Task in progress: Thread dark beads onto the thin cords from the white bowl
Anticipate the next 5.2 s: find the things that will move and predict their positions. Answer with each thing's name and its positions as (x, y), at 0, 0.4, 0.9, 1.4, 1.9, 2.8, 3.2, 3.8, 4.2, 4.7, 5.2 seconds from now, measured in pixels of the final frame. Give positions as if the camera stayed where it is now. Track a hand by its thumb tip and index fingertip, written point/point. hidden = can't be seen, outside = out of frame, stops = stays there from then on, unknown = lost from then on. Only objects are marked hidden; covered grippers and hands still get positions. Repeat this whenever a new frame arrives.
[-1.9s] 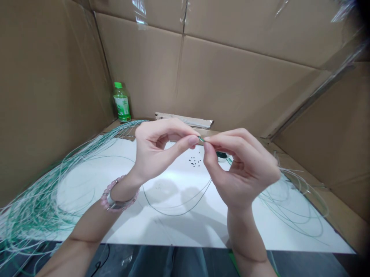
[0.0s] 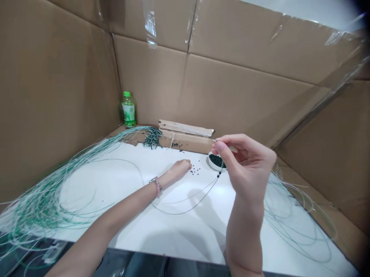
pair of thin green and white cords: (175, 213) (190, 225) (235, 250) (237, 236) (213, 204) (211, 202) (209, 199) (208, 199) (208, 199) (208, 195) (206, 194)
small dark bead: hidden hidden (231, 126) (257, 144) (244, 139) (244, 140) (243, 139) (237, 135) (236, 135) (237, 138) (233, 137)
left hand: (194, 172)/(192, 168) (194, 166)/(192, 162) (235, 131)/(229, 126) (267, 146)/(259, 146) (249, 140)/(252, 139) (245, 141)/(249, 141) (243, 142)/(249, 138) (237, 136)/(240, 135) (236, 137)/(238, 136) (237, 139)/(242, 139) (232, 136)/(236, 139)
right hand: (218, 143)/(217, 147) (230, 145)/(231, 149) (286, 150)/(283, 155) (257, 153)/(266, 152) (241, 149)/(250, 142) (241, 142)/(249, 143) (243, 139)/(255, 140) (241, 143)/(244, 144) (241, 142)/(243, 144) (239, 143)/(242, 144) (233, 141)/(236, 140)

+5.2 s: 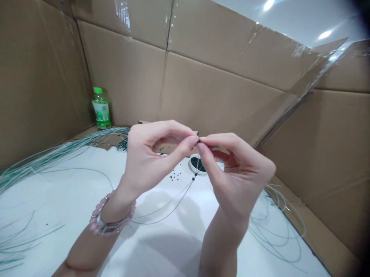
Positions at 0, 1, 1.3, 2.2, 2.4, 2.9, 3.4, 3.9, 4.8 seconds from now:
pair of thin green and white cords: (154, 223) (158, 215) (159, 217) (159, 218) (154, 224) (155, 229) (154, 229) (154, 229) (150, 236)
small dark bead: hidden hidden hidden hidden (188, 132) (197, 142) (194, 149) (196, 153) (195, 148)
left hand: (196, 140)/(201, 144) (204, 136)/(199, 139) (177, 156)/(174, 158) unknown
right hand: (199, 146)/(200, 145) (200, 139)/(199, 141) (205, 139)/(204, 142) (213, 139)/(213, 144) (219, 140)/(218, 144) (201, 151)/(203, 152) (197, 158)/(200, 158) (198, 161)/(201, 162) (197, 152)/(199, 152)

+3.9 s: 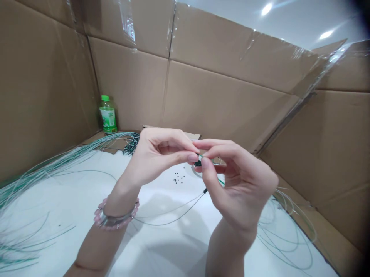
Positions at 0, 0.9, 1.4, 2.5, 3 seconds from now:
pair of thin green and white cords: (161, 224) (157, 229) (153, 234) (155, 233) (154, 230)
small dark bead: (198, 155) (196, 151) (197, 145) (200, 150) (198, 149)
left hand: (202, 158)/(204, 155) (195, 153)/(202, 156) (196, 146)/(200, 148) (197, 150)/(197, 152) (195, 149)/(199, 155)
right hand: (200, 163)/(202, 164) (198, 155)/(200, 155) (206, 152)/(208, 151) (205, 159)/(203, 159) (200, 156)/(200, 154)

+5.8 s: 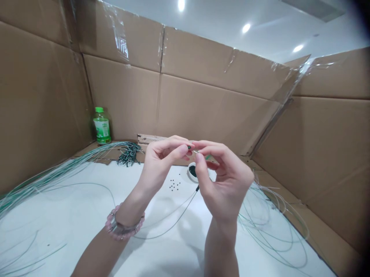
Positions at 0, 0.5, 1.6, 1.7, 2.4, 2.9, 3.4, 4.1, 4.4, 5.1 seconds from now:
pair of thin green and white cords: (156, 236) (157, 232) (152, 240) (152, 239) (156, 229) (158, 227) (155, 228) (153, 224) (153, 225) (160, 229)
left hand: (189, 148)/(194, 149) (193, 151)/(199, 151) (192, 154)/(195, 152) (191, 152)/(194, 152) (188, 146)/(187, 150) (186, 148)/(190, 150) (188, 152)/(192, 152) (179, 141)/(178, 147) (186, 145)/(186, 149) (183, 175)/(181, 170)
right hand: (195, 160)/(196, 158) (194, 160)/(195, 158) (196, 153)/(194, 154) (194, 155)/(193, 155) (194, 155)/(189, 159) (195, 152)/(188, 159) (192, 153)/(187, 155) (188, 165)/(186, 164) (187, 151)/(185, 152) (195, 152)/(195, 155)

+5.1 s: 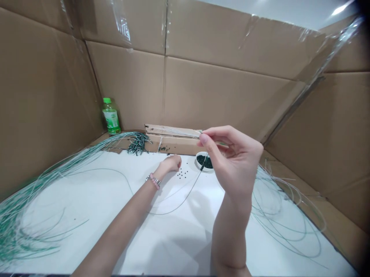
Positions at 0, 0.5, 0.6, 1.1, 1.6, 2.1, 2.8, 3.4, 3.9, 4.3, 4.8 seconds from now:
pair of thin green and white cords: (165, 213) (161, 214) (158, 217) (152, 223) (154, 223) (155, 225) (154, 223) (155, 214) (156, 214) (160, 211) (156, 210)
small dark bead: hidden hidden (185, 127) (185, 138) (188, 144) (191, 145) (192, 144) (189, 133) (191, 137) stops
left hand: (191, 164)/(189, 160) (193, 133)/(189, 136) (189, 128)/(187, 132) (189, 143)/(185, 138) (192, 146)/(189, 144) (192, 146)/(192, 146) (188, 149)/(192, 150) (189, 134)/(189, 134) (190, 136)/(193, 136) (190, 140)/(194, 141) (188, 138)/(194, 140)
right hand: (202, 138)/(201, 140) (206, 136)/(204, 137) (205, 137)/(204, 139) (192, 151)/(193, 151) (192, 154)/(193, 153) (194, 155)/(194, 155) (194, 151)/(193, 153) (204, 138)/(199, 138) (199, 144)/(193, 147) (200, 144)/(192, 146) (193, 141)/(188, 142)

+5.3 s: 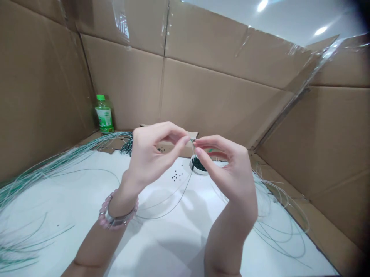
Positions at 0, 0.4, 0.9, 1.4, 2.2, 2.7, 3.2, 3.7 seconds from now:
pair of thin green and white cords: (156, 217) (163, 221) (169, 219) (160, 220) (152, 224) stops
small dark bead: hidden hidden hidden hidden (191, 144) (188, 130) (187, 131) (185, 142)
left hand: (189, 140)/(191, 142) (187, 161)/(184, 163) unknown
right hand: (196, 152)/(194, 147) (206, 145)/(206, 145) (210, 146)/(208, 148) (203, 145)/(202, 146) (194, 156)/(195, 155) (199, 155)/(202, 149) (198, 154)/(202, 150) (202, 154)/(201, 151)

